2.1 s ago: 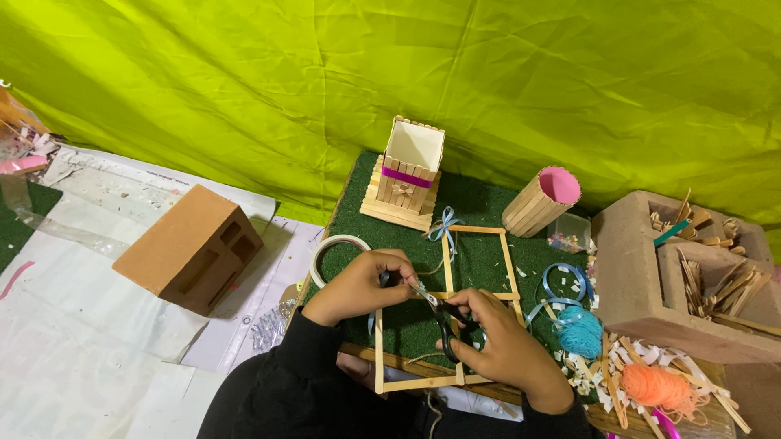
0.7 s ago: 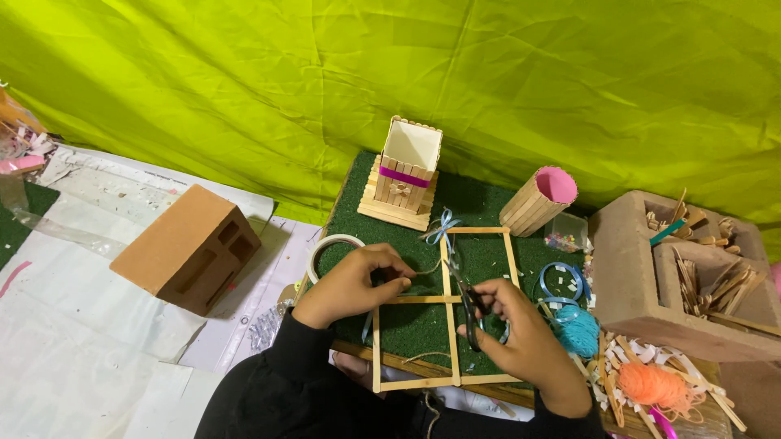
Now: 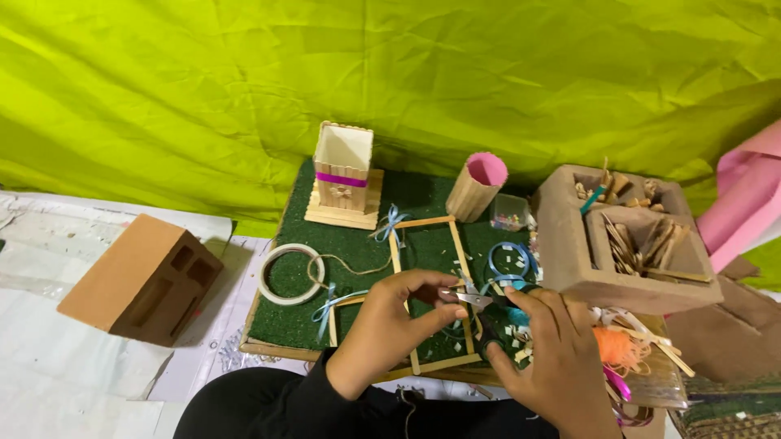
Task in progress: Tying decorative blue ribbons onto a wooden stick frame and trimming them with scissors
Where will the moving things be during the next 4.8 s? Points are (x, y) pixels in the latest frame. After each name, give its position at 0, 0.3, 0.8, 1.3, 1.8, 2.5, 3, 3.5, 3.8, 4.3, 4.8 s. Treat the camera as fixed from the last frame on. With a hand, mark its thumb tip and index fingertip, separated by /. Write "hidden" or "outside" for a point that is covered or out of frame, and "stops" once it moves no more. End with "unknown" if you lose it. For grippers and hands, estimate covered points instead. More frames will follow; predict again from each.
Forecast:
black and green scissors: (481, 310) (516, 320) (563, 317) (575, 323) (599, 312) (581, 306) (468, 324) (384, 343) (383, 341) (380, 348) (372, 359)
left hand: (460, 318)/(459, 288) (488, 314)/(483, 318) (548, 309)/(542, 295) (562, 296)/(550, 290) (531, 316)/(525, 309) (334, 342)/(340, 331) (312, 361)/(305, 355) (320, 350)/(322, 343) (324, 348)/(323, 343) (325, 351)/(325, 347) (323, 351)/(313, 342)
right hand: (493, 345)/(510, 289) (529, 356)/(546, 300) (568, 363)/(587, 308) (576, 358)/(596, 305) (597, 355)/(628, 309) (552, 333)/(588, 305) (449, 348)/(471, 311) (379, 369)/(387, 337) (371, 370)/(385, 336) (377, 376)/(388, 335) (385, 391)/(378, 346)

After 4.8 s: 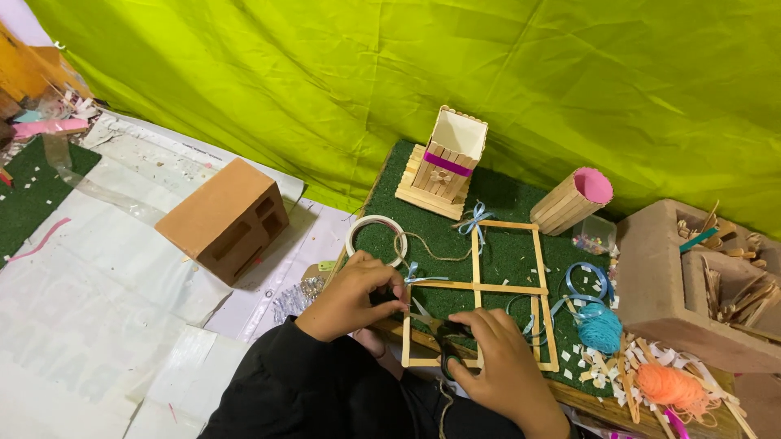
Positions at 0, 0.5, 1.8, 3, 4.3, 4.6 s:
black and green scissors: (442, 330) (439, 327) (450, 329) (448, 332) (494, 308) (534, 312)
wooden stick frame with blue bows: (477, 287) (477, 287) (477, 287) (477, 287) (511, 264) (518, 250)
left hand: (402, 311)/(395, 300) (399, 310)/(391, 298) (399, 314)/(399, 312) (399, 319)/(398, 315) (458, 296)/(475, 266) (518, 274)/(537, 253)
right hand: (450, 364)/(450, 320) (450, 357)/(447, 320) (466, 353)/(456, 322) (467, 351)/(453, 326) (496, 347)/(507, 300) (530, 345)/(552, 297)

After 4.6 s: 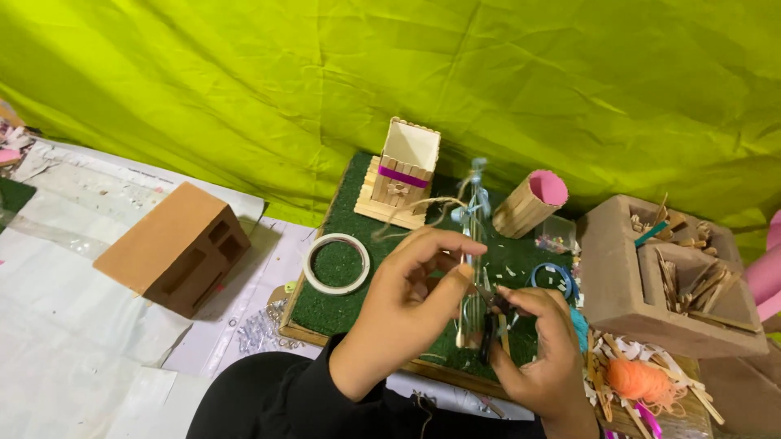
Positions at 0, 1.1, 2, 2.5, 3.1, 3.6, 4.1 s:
black and green scissors: (492, 311) (576, 405) (582, 384) (612, 329) (591, 330) (540, 334) (533, 332)
wooden stick frame with blue bows: (473, 250) (463, 237) (483, 247) (484, 217) (476, 217) (468, 216) (466, 211)
left hand: (464, 278)/(480, 256) (486, 355)/(494, 298) (510, 352)/(500, 274) (531, 305)/(515, 249) (529, 302)/(513, 248) (515, 294)/(497, 245) (508, 291)/(483, 258)
right hand: (490, 343)/(506, 295) (506, 390)/(575, 371) (513, 367)/(573, 345) (542, 322)/(604, 298) (535, 320)/(596, 300) (504, 351)/(557, 295) (507, 368)/(542, 313)

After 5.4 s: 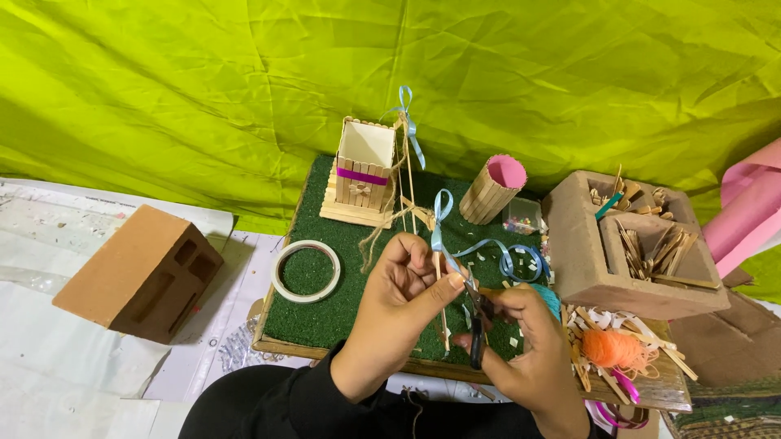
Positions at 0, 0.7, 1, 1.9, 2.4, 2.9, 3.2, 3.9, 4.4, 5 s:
black and green scissors: (477, 311) (481, 318) (478, 311) (480, 319) (483, 315) (496, 334) (501, 323) (503, 285) (494, 294) (490, 300)
wooden stick frame with blue bows: (415, 210) (414, 212) (413, 212) (413, 211) (412, 212) (425, 212) (416, 213) (395, 232) (425, 248) (433, 267)
left hand: (456, 286)/(425, 270) (457, 290)/(421, 279) (455, 290)/(418, 279) (456, 293)/(415, 281) (454, 292)/(412, 280) (454, 302)/(442, 257) (427, 284)/(419, 251) (384, 272)/(369, 229) (297, 241)/(310, 226) (315, 250)/(332, 235)
right hand: (460, 344)/(488, 306) (466, 365)/(487, 311) (463, 357)/(494, 306) (464, 360)/(489, 318) (481, 347)/(491, 313) (474, 368)/(495, 311) (476, 356)/(501, 298) (507, 318)/(522, 268) (497, 302)/(513, 281) (556, 282)/(570, 267)

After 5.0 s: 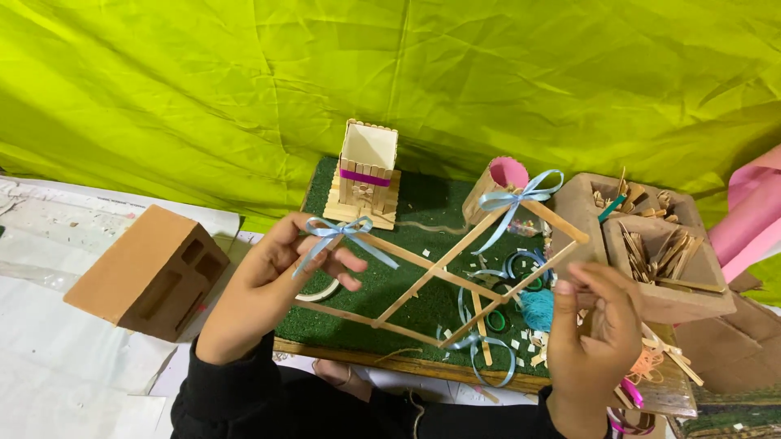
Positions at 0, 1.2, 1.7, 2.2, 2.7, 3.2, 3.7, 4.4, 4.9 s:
wooden stick frame with blue bows: (436, 268) (420, 340) (426, 362) (425, 360) (426, 337) (432, 304) (420, 311) (410, 321) (416, 316)
left hand: (321, 250)/(337, 236) (222, 266)/(359, 237) (226, 246)/(309, 223) (273, 220)/(314, 227) (305, 212)/(321, 200) (355, 272)/(366, 211) (351, 264)/(361, 215) (360, 268)/(367, 214) (365, 267)/(373, 217)
right hand: (559, 285)/(573, 270) (545, 286)/(541, 268) (520, 290)/(513, 275) (508, 285)/(501, 272) (515, 276)/(508, 261) (537, 264)/(534, 250) (524, 283)/(526, 257) (489, 294)/(486, 283) (492, 285)/(493, 280)

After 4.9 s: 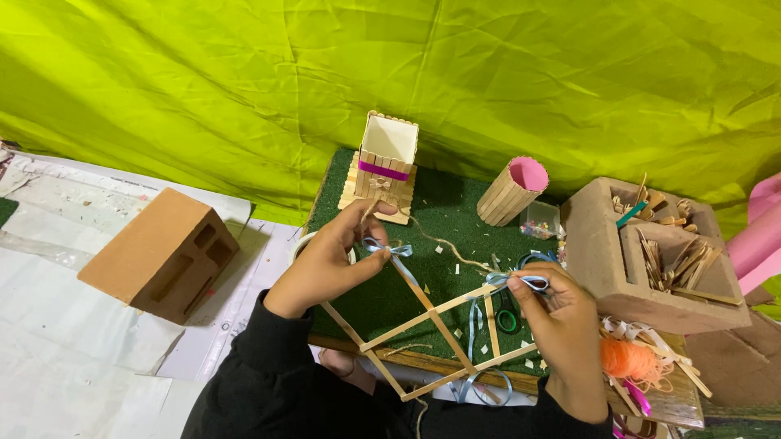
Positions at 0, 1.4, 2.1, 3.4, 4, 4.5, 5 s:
wooden stick frame with blue bows: (432, 312) (491, 197) (480, 177) stops
coil of blue ribbon: (538, 263) (538, 263) (538, 263) (538, 263) (538, 263) (551, 278) (521, 292)
left hand: (383, 260)/(395, 209) (359, 208)/(357, 178) (370, 217)/(373, 195) (374, 222)/(375, 207) (457, 298)/(461, 290) (465, 295)/(469, 284) (491, 316)/(492, 292)
right hand: (510, 285)/(511, 281) (574, 252)/(571, 235) (548, 211)/(547, 199) (546, 230)/(566, 203) (550, 282)/(540, 255) (555, 264)/(544, 252) (513, 292)/(518, 276)

